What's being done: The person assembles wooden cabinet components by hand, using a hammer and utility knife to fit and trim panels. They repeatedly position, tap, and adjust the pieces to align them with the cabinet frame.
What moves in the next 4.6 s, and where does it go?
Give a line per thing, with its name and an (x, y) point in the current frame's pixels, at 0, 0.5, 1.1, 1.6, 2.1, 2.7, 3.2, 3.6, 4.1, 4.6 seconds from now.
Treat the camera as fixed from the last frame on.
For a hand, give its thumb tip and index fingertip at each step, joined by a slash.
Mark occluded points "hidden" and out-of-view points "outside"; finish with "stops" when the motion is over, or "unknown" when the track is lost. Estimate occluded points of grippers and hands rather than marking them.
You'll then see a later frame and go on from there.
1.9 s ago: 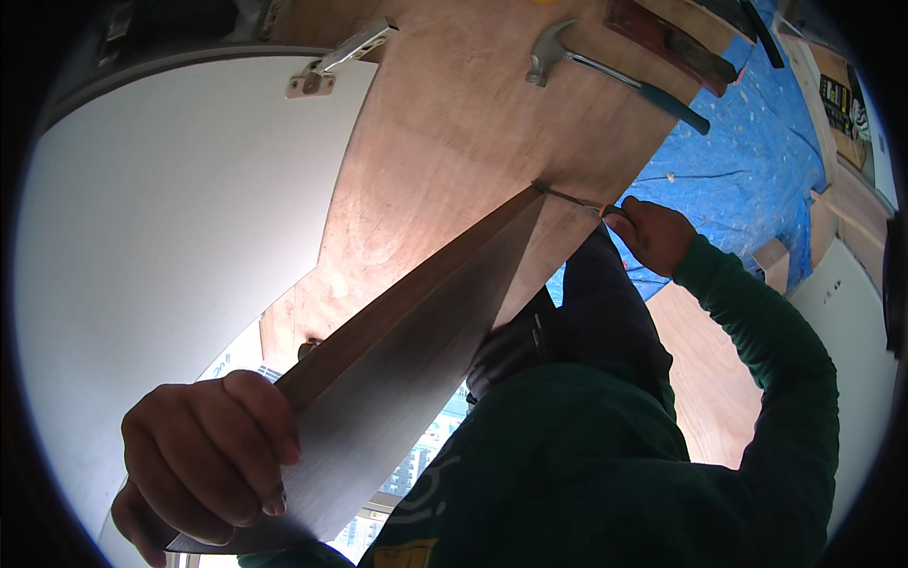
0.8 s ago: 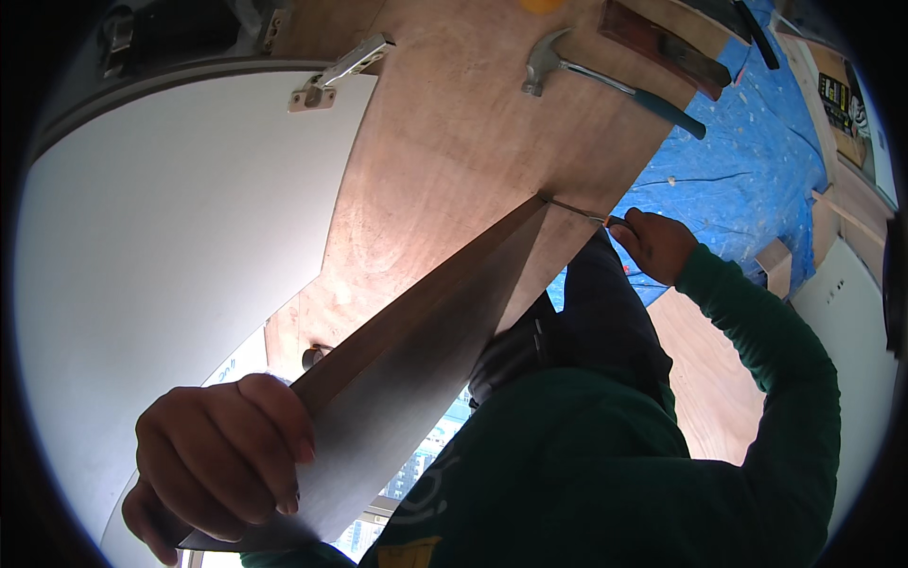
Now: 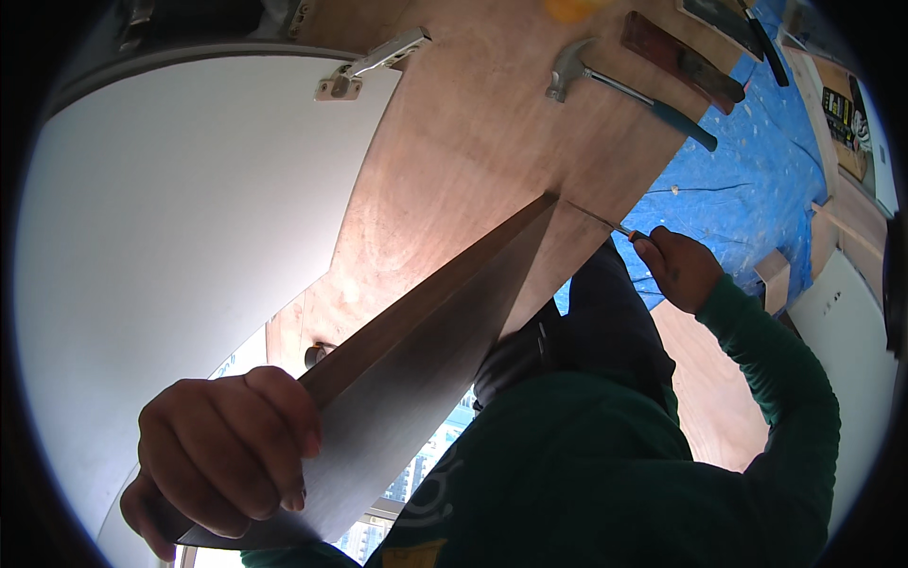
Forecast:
cabinet panel with dark wood and white faces: (402, 379) (403, 382) (409, 410) (411, 537) (392, 551) outside outside outside (526, 529) (534, 492)
black and orange utility knife: (626, 231) (607, 220) (585, 159) (608, 153) stops
left hand: (158, 542)/(244, 526) (158, 544)/(242, 522) outside/(264, 539) outside/(320, 555) outside/(314, 543) outside/(382, 559) outside/(367, 514) outside/(460, 557) (515, 565)/outside (507, 552)/(483, 564)
right hand: (637, 243)/(656, 256) (624, 233)/(642, 240) (601, 185)/(617, 158) (578, 209)/(559, 183) (560, 207)/(554, 194) (669, 211)/(664, 202) (726, 164)/(726, 157) (679, 168)/(683, 165) (712, 194)/(723, 190) (599, 190)/(579, 173)

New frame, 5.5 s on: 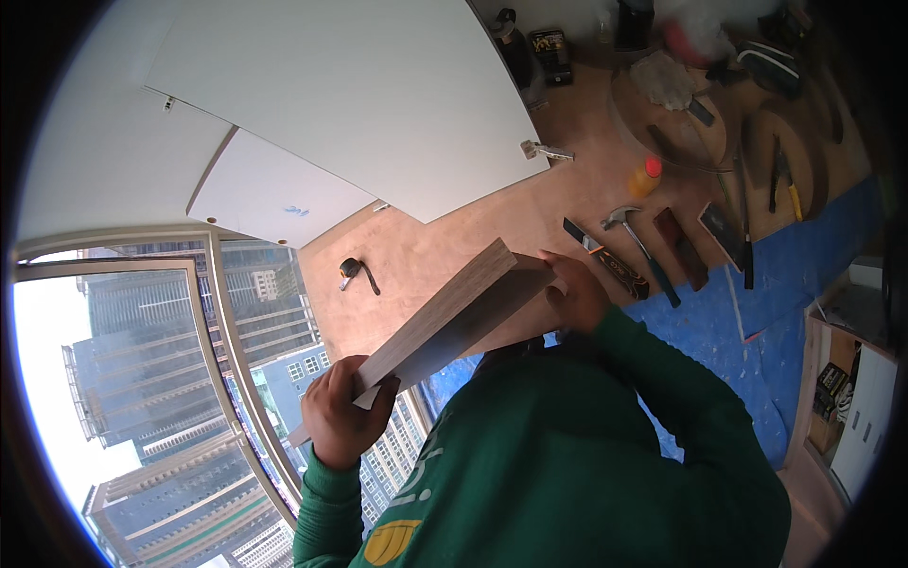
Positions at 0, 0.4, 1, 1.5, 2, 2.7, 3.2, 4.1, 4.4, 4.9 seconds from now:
cabinet panel with dark wood and white faces: (451, 321) (434, 320) stops
left hand: (389, 383)/(367, 367) (392, 373)/(361, 354) (393, 369)/(361, 349) (393, 366)/(359, 345) (393, 367)/(361, 347) (394, 367)/(361, 348) (393, 367)/(361, 348) (395, 373)/(363, 356) (392, 367)/(362, 350) (393, 366)/(363, 350)
right hand: (548, 290)/(542, 253) (499, 275)/(496, 238) (504, 269)/(497, 234) (500, 261)/(492, 236) (506, 261)/(498, 234) (506, 264)/(499, 235) (508, 262)/(498, 234) (506, 266)/(499, 240) (499, 264)/(495, 235) (485, 271)/(483, 238)

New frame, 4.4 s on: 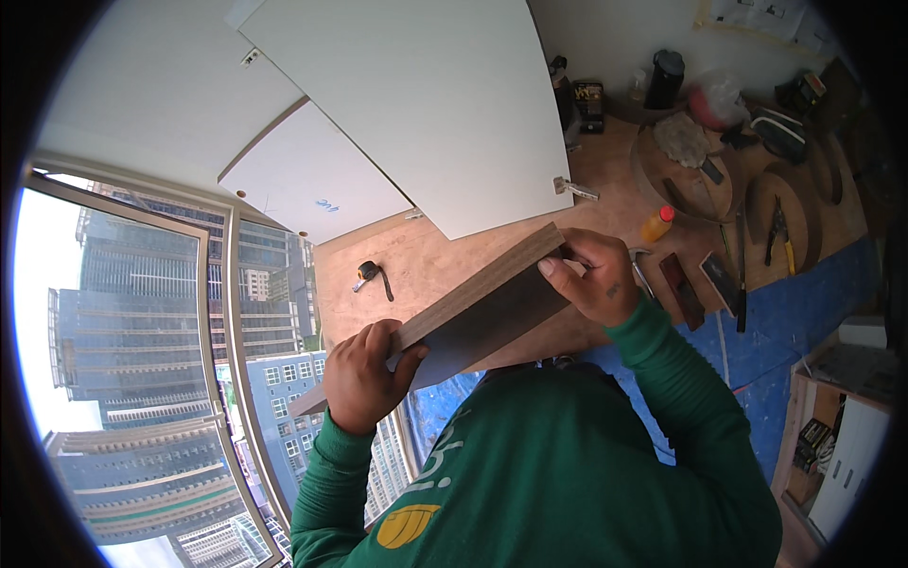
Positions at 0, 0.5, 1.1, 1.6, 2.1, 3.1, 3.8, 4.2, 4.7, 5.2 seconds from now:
cabinet panel with dark wood and white faces: (471, 310) (469, 311) (463, 321) (458, 335) (476, 339) (487, 356) (313, 300) (169, 350) (220, 359) (343, 342)
left hand: (422, 353)/(395, 332) (424, 351)/(397, 332) (429, 352)/(399, 332) (436, 351)/(409, 336) (443, 369)/(437, 346) (448, 390)/(446, 359) (260, 500)/(212, 453) (170, 548)/(139, 520) (139, 476)/(117, 444) (179, 375)/(153, 352)
right hand: (543, 265)/(541, 242) (532, 268)/(530, 243) (566, 240)/(548, 224) (584, 219)/(561, 219) (631, 267)/(630, 267) (599, 333)/(608, 336) (494, 265)/(480, 253) (383, 168)/(394, 151) (278, 179)/(321, 171) (401, 267)/(426, 271)

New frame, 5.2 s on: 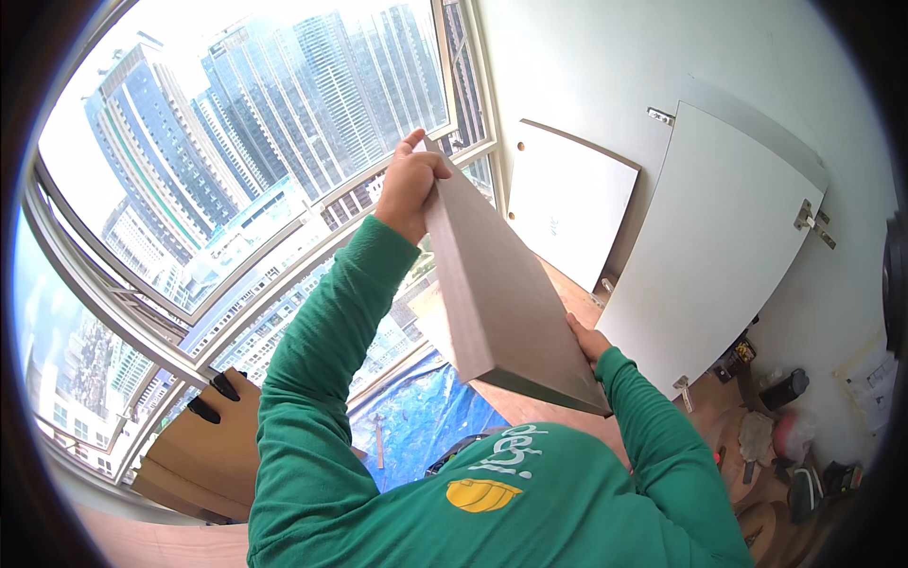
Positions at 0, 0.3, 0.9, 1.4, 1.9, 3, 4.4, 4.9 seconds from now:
cabinet panel with dark wood and white faces: (508, 305) (568, 316) (593, 353) (605, 338) (627, 364) (612, 359) (518, 282) (536, 292)
claw hammer with green grip: (656, 489) (656, 489) (656, 489) (656, 489) (656, 489) (657, 486) (479, 187) (454, 184)
left hand: (437, 172)/(423, 133) (501, 160)/(524, 168) (606, 359)/(592, 279) (607, 333)/(575, 291) (615, 350)/(597, 310) (588, 333)/(590, 309) (491, 275)/(502, 262) (488, 284)/(506, 272)
right hand: (566, 314)/(565, 335) (567, 362)/(571, 385) (562, 327)/(560, 347) (660, 438)/(645, 458) (631, 516)/(628, 522) (632, 510)/(644, 506) (527, 322)/(533, 328) (500, 318)/(510, 318)

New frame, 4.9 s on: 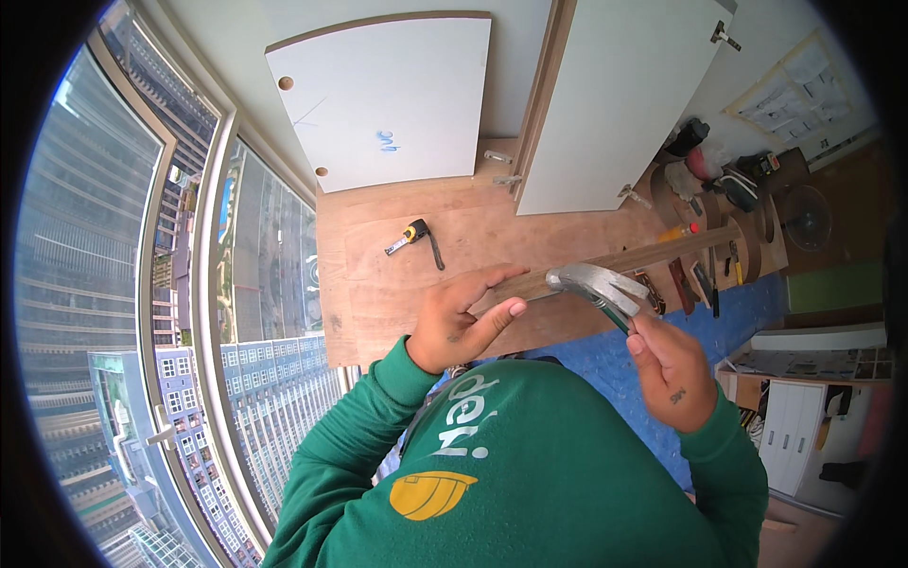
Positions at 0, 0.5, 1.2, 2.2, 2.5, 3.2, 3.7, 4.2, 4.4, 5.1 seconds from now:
cabinet panel with dark wood and white faces: (603, 270) (614, 261) (625, 262) (626, 260) (632, 256) (593, 268) (582, 263) (574, 274) (576, 266) (583, 268)
claw hammer with green grip: (613, 310) (610, 315) (562, 302) (566, 308) (585, 304) (539, 287) (614, 264) (688, 253) (710, 250) (679, 313)
left hand: (520, 309)/(518, 272) (518, 306)/(508, 276) (523, 303)/(502, 289) (523, 301)/(509, 278) (520, 302)/(506, 279) (519, 299)/(522, 273) (520, 295)/(517, 268) (520, 313)/(518, 283) (515, 310)/(508, 285) (476, 305)/(435, 267)
right hand: (630, 343)/(629, 330) (630, 347)/(629, 341) (602, 326)/(591, 306) (602, 328)/(600, 317) (612, 328)/(607, 316) (544, 318)/(553, 321) (608, 297)/(614, 310) (677, 278)/(677, 287) (701, 271)/(698, 281) (670, 302)/(669, 310)

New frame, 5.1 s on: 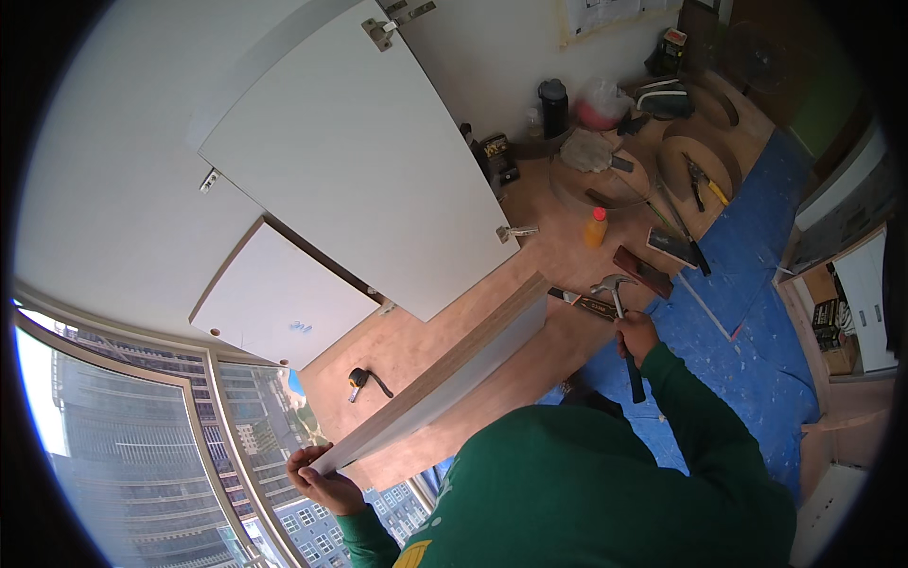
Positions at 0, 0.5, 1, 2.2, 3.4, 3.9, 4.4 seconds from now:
cabinet panel with dark wood and white faces: (447, 372) (441, 370) (459, 350) (469, 346) (465, 360) (457, 362) (442, 382)
claw hammer with green grip: (623, 329) (600, 256) (590, 214) (608, 250) (598, 274) hidden hidden
left hand: (305, 470)/(293, 448) (294, 439)/(284, 430) (465, 332)/(435, 339) (469, 341)/(434, 336) (473, 363)/(444, 354) (488, 355)/(449, 360) (433, 390)/(398, 404)
right hand: (615, 317)/(617, 326) (596, 254)/(600, 269) (609, 224)/(587, 206) (605, 259)/(607, 261) (601, 275)/(600, 273) (554, 269)/(543, 272) (543, 291)/(522, 275)

